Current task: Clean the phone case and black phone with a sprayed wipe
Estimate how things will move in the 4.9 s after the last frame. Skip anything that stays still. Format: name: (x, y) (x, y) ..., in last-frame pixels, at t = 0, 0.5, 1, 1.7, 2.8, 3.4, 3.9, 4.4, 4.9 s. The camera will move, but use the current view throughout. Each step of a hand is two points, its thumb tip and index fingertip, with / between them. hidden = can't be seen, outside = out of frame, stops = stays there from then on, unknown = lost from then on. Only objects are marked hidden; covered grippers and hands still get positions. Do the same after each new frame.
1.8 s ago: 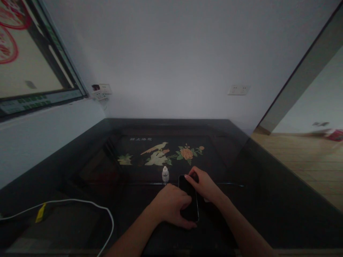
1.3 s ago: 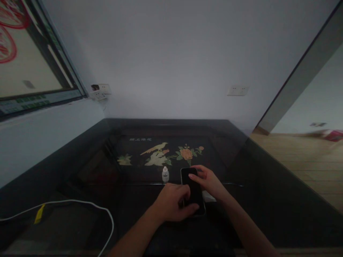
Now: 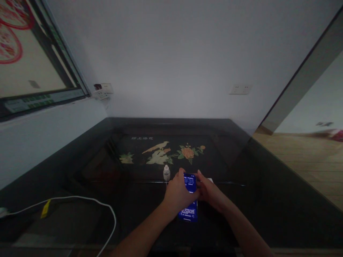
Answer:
black phone: (189, 197) (187, 197) (187, 197) (188, 197) (194, 194) (194, 195) (194, 195) (196, 193) (193, 188)
clear patterned phone case: (189, 198) (187, 198) (187, 198) (188, 197) (194, 195) (194, 195) (194, 196) (195, 194) (188, 190)
left hand: (198, 191)/(188, 176) (194, 191)/(187, 175) (194, 190)/(187, 175) (197, 190)/(188, 173) (182, 173)/(186, 169) (181, 173)/(187, 172) (181, 172)/(187, 173) (184, 174)/(187, 172) (185, 175)/(186, 172)
right hand: (197, 171)/(188, 177) (198, 171)/(189, 178) (198, 171)/(189, 178) (192, 180)/(189, 180) (193, 182)/(191, 186) (194, 181)/(188, 183) (194, 182)/(187, 182) (197, 181)/(198, 171) (188, 187)/(196, 168)

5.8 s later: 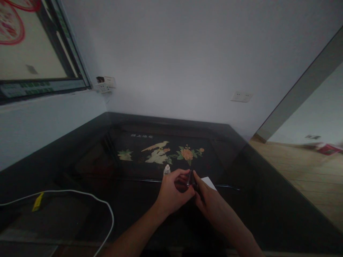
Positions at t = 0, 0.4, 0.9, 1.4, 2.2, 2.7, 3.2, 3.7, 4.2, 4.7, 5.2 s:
black phone: (193, 186) (198, 191) (212, 190) (205, 187) (206, 193) (211, 201) (212, 203) (208, 198) stops
clear patterned phone case: (189, 183) (187, 187) (187, 203) (183, 201) (185, 199) (181, 195) stops
white folded wipe: (209, 183) (209, 183) (209, 183) (209, 183) (209, 183) (209, 183) (213, 185) (217, 187) (214, 186) stops
left hand: (192, 189)/(191, 173) (194, 189)/(192, 174) (187, 175)/(193, 172) (192, 190)/(187, 175) (190, 183)/(189, 176) (211, 236)/(205, 171) (214, 234)/(213, 174) (207, 226)/(213, 176) (210, 224)/(210, 177) (211, 226)/(208, 178) (211, 228)/(208, 179)
right hand: (196, 194)/(191, 171) (198, 195)/(190, 178) (213, 180)/(209, 178) (205, 170)/(203, 171) (206, 172)/(202, 166) (204, 174)/(201, 182) (208, 174)/(196, 176) (219, 184)/(213, 183) (221, 201)/(210, 189) (221, 201)/(211, 189) (216, 199)/(209, 186)

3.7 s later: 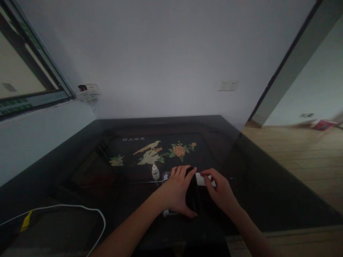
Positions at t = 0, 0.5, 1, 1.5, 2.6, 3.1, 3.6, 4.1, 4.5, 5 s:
black phone: (192, 193) (194, 192) (194, 193) (194, 194) (184, 190) stops
left hand: (196, 220)/(199, 170) (199, 217)/(198, 171) (200, 219)/(197, 172) (200, 221)/(197, 173) (158, 180)/(154, 167) (156, 178)/(153, 174) stops
right hand: (206, 177)/(201, 176) (210, 193)/(200, 182) (211, 193)/(202, 182) (206, 192)/(199, 180) (162, 172)/(164, 166) (153, 171)/(154, 170) (151, 171)/(155, 165) stops

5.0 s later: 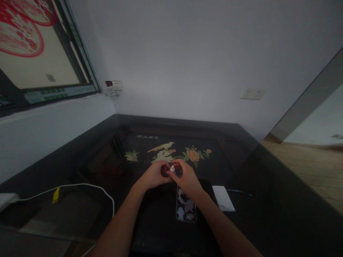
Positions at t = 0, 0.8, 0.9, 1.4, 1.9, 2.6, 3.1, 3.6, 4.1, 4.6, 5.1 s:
white spray nozzle with tube: (173, 168) (174, 165) (175, 163) (211, 163) (231, 181) (232, 181) (209, 164) (177, 162) (172, 169) stops
left hand: (171, 179)/(170, 173) (174, 179)/(170, 173) (173, 178)/(170, 173) (175, 176)/(172, 160) (165, 160)/(164, 159) (174, 168)/(170, 161) (173, 179)/(174, 169) (173, 178)/(170, 172) stops
right hand: (170, 173)/(172, 164) (174, 169)/(172, 161) (175, 167)/(174, 160) (214, 162)/(211, 158) (233, 180)/(229, 177) (234, 180)/(231, 177) (209, 163)/(209, 162) (175, 163)/(175, 160) (170, 171)/(169, 169) (173, 170)/(170, 169) (173, 171)/(172, 164)

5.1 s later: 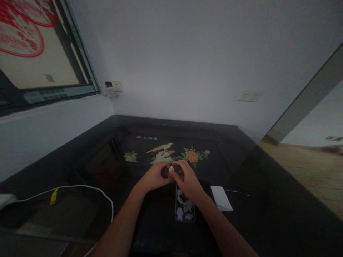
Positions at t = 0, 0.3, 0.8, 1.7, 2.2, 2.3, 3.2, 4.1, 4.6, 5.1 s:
clear patterned phone case: (185, 202) (185, 202) (185, 202) (185, 202) (185, 202) (185, 202) (185, 202) (186, 199) (194, 199) (200, 187)
white folded wipe: (221, 198) (221, 198) (221, 198) (221, 198) (221, 198) (221, 198) (221, 198) (223, 200) (228, 193) (207, 166)
left hand: (172, 178)/(170, 174) (172, 179)/(172, 173) (171, 179)/(172, 173) (172, 180)/(170, 176) (172, 180)/(171, 174) (172, 179)/(172, 173) (173, 178)/(171, 173) (178, 194)/(176, 193) (191, 190)/(188, 179) (197, 176)/(194, 175)
right hand: (172, 171)/(171, 165) (172, 173)/(167, 167) (172, 175)/(168, 164) (169, 174)/(171, 166) (170, 174)/(170, 167) (170, 175)/(169, 167) (189, 165)/(186, 162) (226, 194)/(225, 196) (230, 188)/(230, 181) (211, 171)/(206, 167)

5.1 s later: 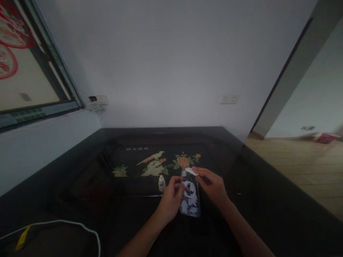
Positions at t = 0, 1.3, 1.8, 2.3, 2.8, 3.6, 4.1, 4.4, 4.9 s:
clear patterned phone case: (190, 193) (187, 192) (188, 194) (186, 192) (182, 193) (186, 196) (186, 195) (188, 197) (183, 191)
white folded wipe: (191, 171) (186, 192) (199, 177) (186, 209) (204, 175) (183, 195) (201, 178) (197, 173) (182, 215)
left hand: (186, 183)/(184, 181) (183, 183)/(182, 182) (184, 183)/(183, 183) (182, 182)/(181, 182) (181, 178)/(188, 185) (180, 178)/(195, 190) (179, 178)/(194, 186) (181, 181)/(199, 191) (175, 177)/(192, 185)
right hand: (199, 175)/(193, 172) (191, 199)/(186, 198) (202, 177)/(201, 174) (190, 212)/(186, 211) (205, 170)/(207, 173) (189, 207)/(182, 204) (204, 174)/(207, 177) (202, 178)/(200, 175) (187, 218)/(184, 215)

